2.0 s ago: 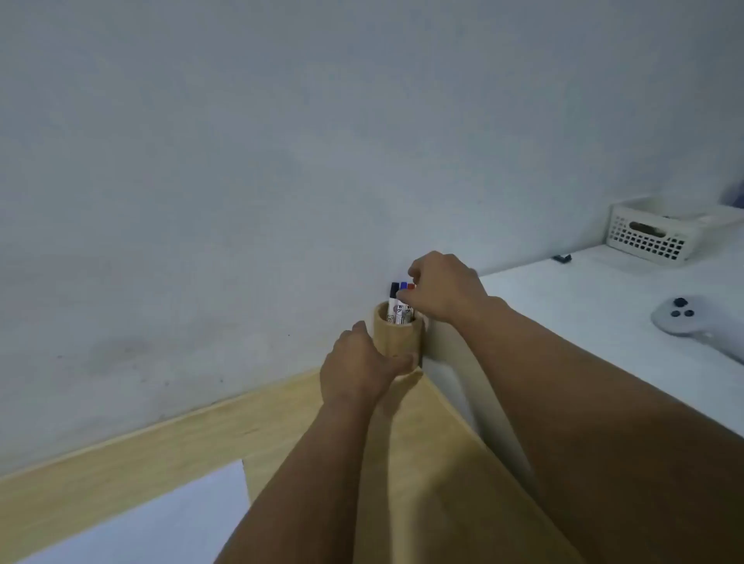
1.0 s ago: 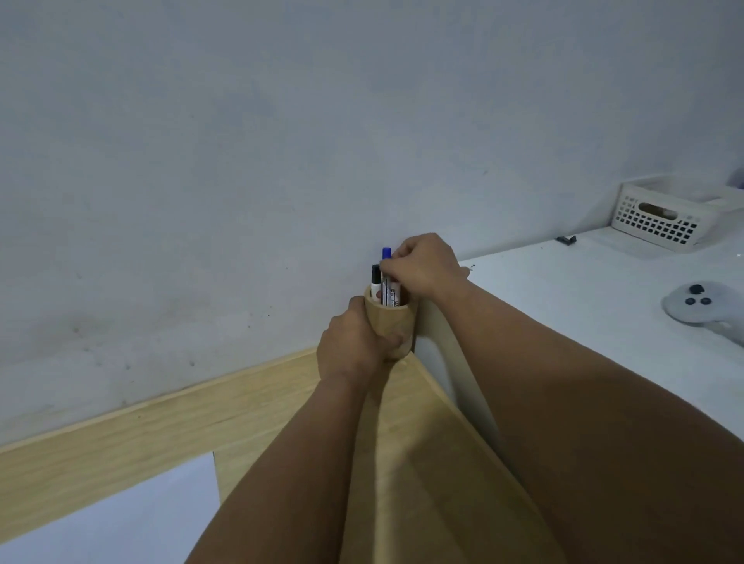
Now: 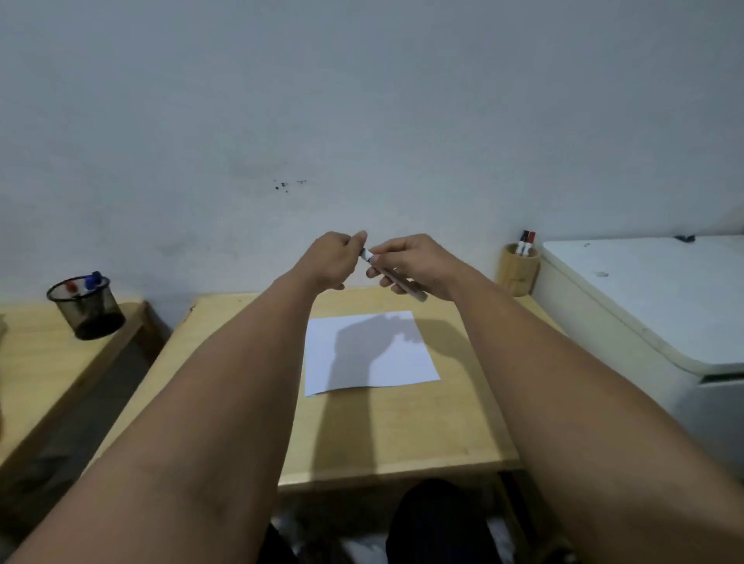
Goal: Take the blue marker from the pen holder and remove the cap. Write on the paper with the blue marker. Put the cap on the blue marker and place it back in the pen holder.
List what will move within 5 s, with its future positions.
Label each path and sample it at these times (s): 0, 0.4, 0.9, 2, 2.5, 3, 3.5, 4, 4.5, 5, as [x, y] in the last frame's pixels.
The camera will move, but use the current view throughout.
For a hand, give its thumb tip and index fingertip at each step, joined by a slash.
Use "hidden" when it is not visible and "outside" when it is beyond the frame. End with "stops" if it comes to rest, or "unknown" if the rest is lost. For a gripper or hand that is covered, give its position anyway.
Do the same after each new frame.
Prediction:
blue marker with white barrel: [393, 276] [401, 298] [377, 272] [331, 302] [329, 307] [327, 307] [334, 298] [331, 278] [332, 307] [347, 302]
blue marker cap: [391, 218] [267, 265] [285, 322] [275, 320] [275, 320] [275, 320] [275, 320] [283, 321] [291, 282] [319, 278]
left hand: [361, 231]/[362, 261] [271, 260]/[258, 277] [279, 325]/[279, 328] [316, 375]/[294, 337] [320, 384]/[295, 335] [321, 385]/[295, 335] [322, 381]/[298, 331] [288, 320]/[289, 315] [287, 276]/[290, 276] [314, 274]/[319, 276]
right hand: [375, 264]/[370, 265] [390, 283]/[393, 278] [364, 285]/[359, 274] [308, 300]/[315, 311] [315, 311]/[317, 320] [311, 313]/[313, 323] [310, 297]/[320, 309] [331, 276]/[322, 265] [327, 306]/[324, 292] [338, 298]/[331, 287]

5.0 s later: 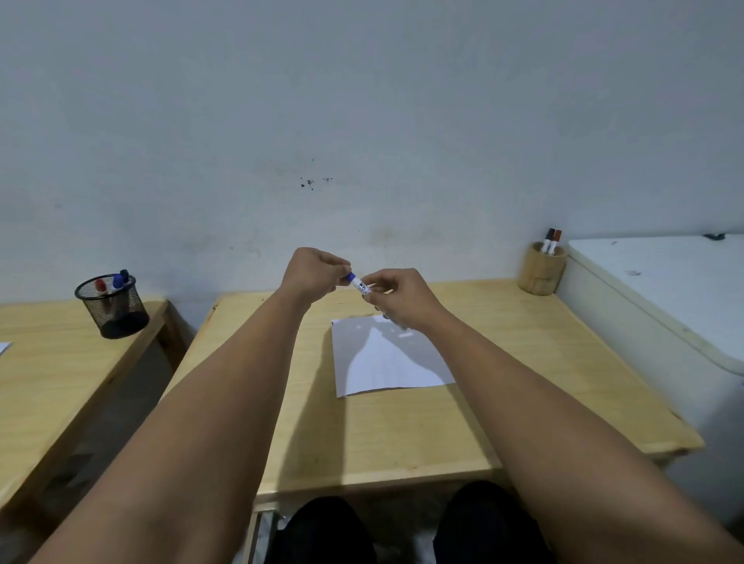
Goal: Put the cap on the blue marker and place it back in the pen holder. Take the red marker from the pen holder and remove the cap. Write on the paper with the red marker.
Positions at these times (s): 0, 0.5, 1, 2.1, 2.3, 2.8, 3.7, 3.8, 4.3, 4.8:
blue marker with white barrel: [377, 301] [508, 256] [557, 229] [538, 249] stops
blue marker cap: [349, 277] [495, 222] [572, 201] [539, 234] stops
red marker with white barrel: [552, 248] [552, 248] hidden [556, 197] [525, 233] [392, 285] [404, 271] [408, 271] [382, 287] [358, 294]
red marker cap: [557, 235] [557, 235] hidden [565, 164] [501, 197] [354, 261] [318, 317] [315, 321] stops
left hand: [344, 272]/[348, 274] [469, 229]/[471, 215] [557, 273]/[523, 245] [522, 209]/[507, 225] [478, 189]/[464, 228] [349, 243]/[357, 271] [315, 318]/[303, 321] [315, 320]/[302, 323] [347, 363]/[311, 320] [351, 371]/[315, 325]
right hand: [367, 297]/[361, 286] [496, 245]/[499, 237] [556, 218]/[566, 218] [561, 170]/[559, 174] [506, 201]/[497, 202] [369, 276]/[367, 277] [399, 293]/[388, 272] [391, 287]/[385, 270] [360, 278]/[361, 294] [338, 298]/[342, 306]

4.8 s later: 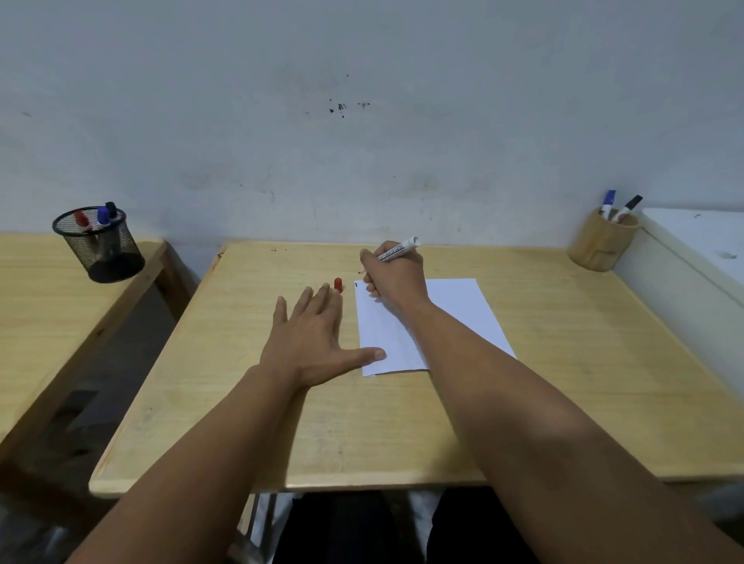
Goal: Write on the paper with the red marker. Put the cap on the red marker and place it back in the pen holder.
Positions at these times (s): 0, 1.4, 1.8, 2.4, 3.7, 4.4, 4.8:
red marker with white barrel: [391, 255] [389, 266] [399, 253] [432, 233] [439, 254] [674, 182] [619, 215]
red marker cap: [338, 284] [338, 284] [338, 284] hidden [416, 226] [705, 139] [622, 197]
left hand: [381, 347]/[337, 286] [381, 355]/[334, 293] [366, 308]/[326, 269] [329, 280]/[339, 273] [415, 216]/[416, 220] [610, 216]/[570, 188] [626, 251]/[597, 226]
right hand: [367, 257]/[371, 268] [366, 273]/[371, 286] [359, 244]/[374, 262] [405, 239]/[406, 231] [432, 255]/[428, 242] [688, 158]/[695, 159] [659, 177]/[641, 199]

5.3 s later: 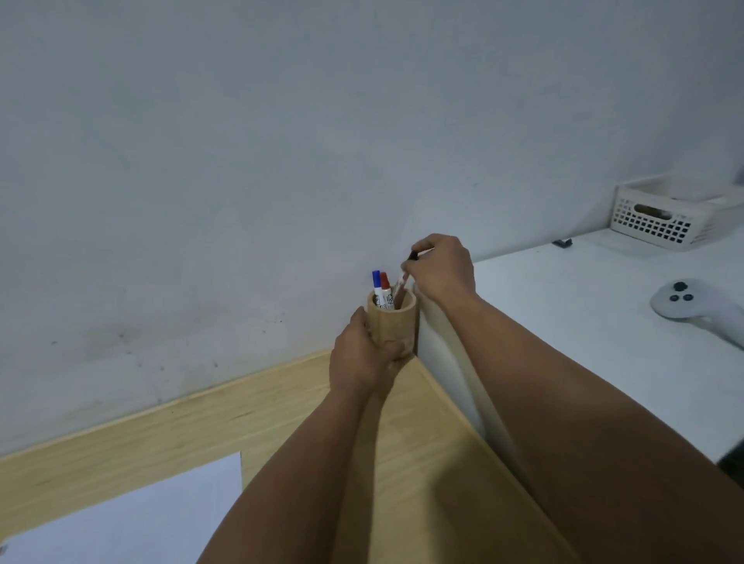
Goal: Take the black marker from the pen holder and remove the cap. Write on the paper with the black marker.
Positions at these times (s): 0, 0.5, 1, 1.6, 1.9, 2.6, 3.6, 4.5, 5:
black marker with white barrel: [402, 283] [353, 308] outside outside outside [78, 476] outside outside [17, 498]
black marker cap: [413, 256] [328, 221] outside outside outside hidden outside stops
left hand: [407, 342]/[376, 314] [266, 323]/[243, 305] outside outside outside outside outside outside outside
right hand: [407, 267]/[411, 253] [319, 229]/[315, 232] outside outside outside [80, 457]/[45, 445] outside/[49, 543] outside/[12, 544] outside

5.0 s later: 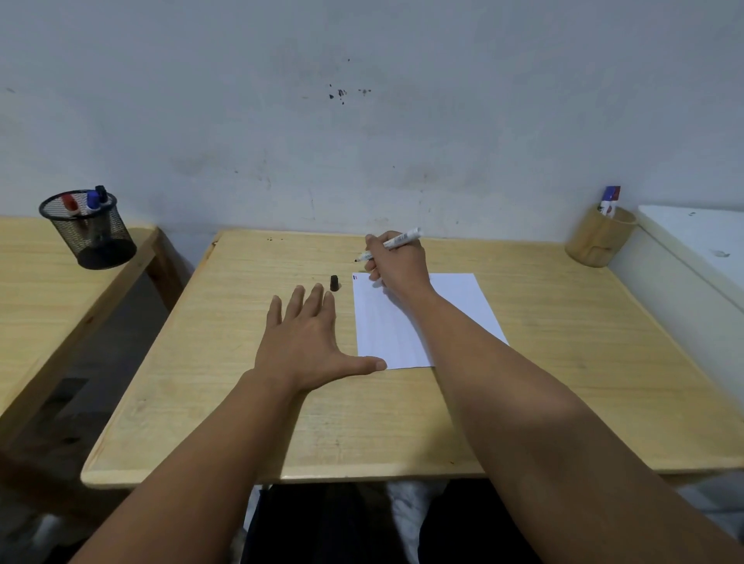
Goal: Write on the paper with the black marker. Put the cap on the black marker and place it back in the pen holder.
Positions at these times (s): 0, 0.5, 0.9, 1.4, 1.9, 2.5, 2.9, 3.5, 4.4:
black marker with white barrel: [389, 244] [394, 256] [390, 256] [387, 255] [393, 256] [427, 231] [418, 258] [419, 251] [648, 186]
black marker cap: [334, 283] [334, 283] [334, 283] [334, 283] [334, 283] [333, 278] [345, 247] [388, 222] [657, 140]
left hand: [384, 359]/[329, 290] [382, 360]/[331, 292] [381, 361]/[331, 292] [382, 360]/[331, 291] [383, 360]/[332, 292] [337, 280]/[336, 275] [339, 238]/[348, 243] [386, 208]/[391, 217] [584, 195]/[563, 179]
right hand: [370, 239]/[373, 256] [367, 256]/[375, 270] [366, 264]/[374, 275] [359, 263]/[368, 276] [363, 257]/[373, 273] [392, 231]/[399, 234] [413, 244]/[407, 230] [408, 246]/[405, 236] [651, 164]/[645, 159]

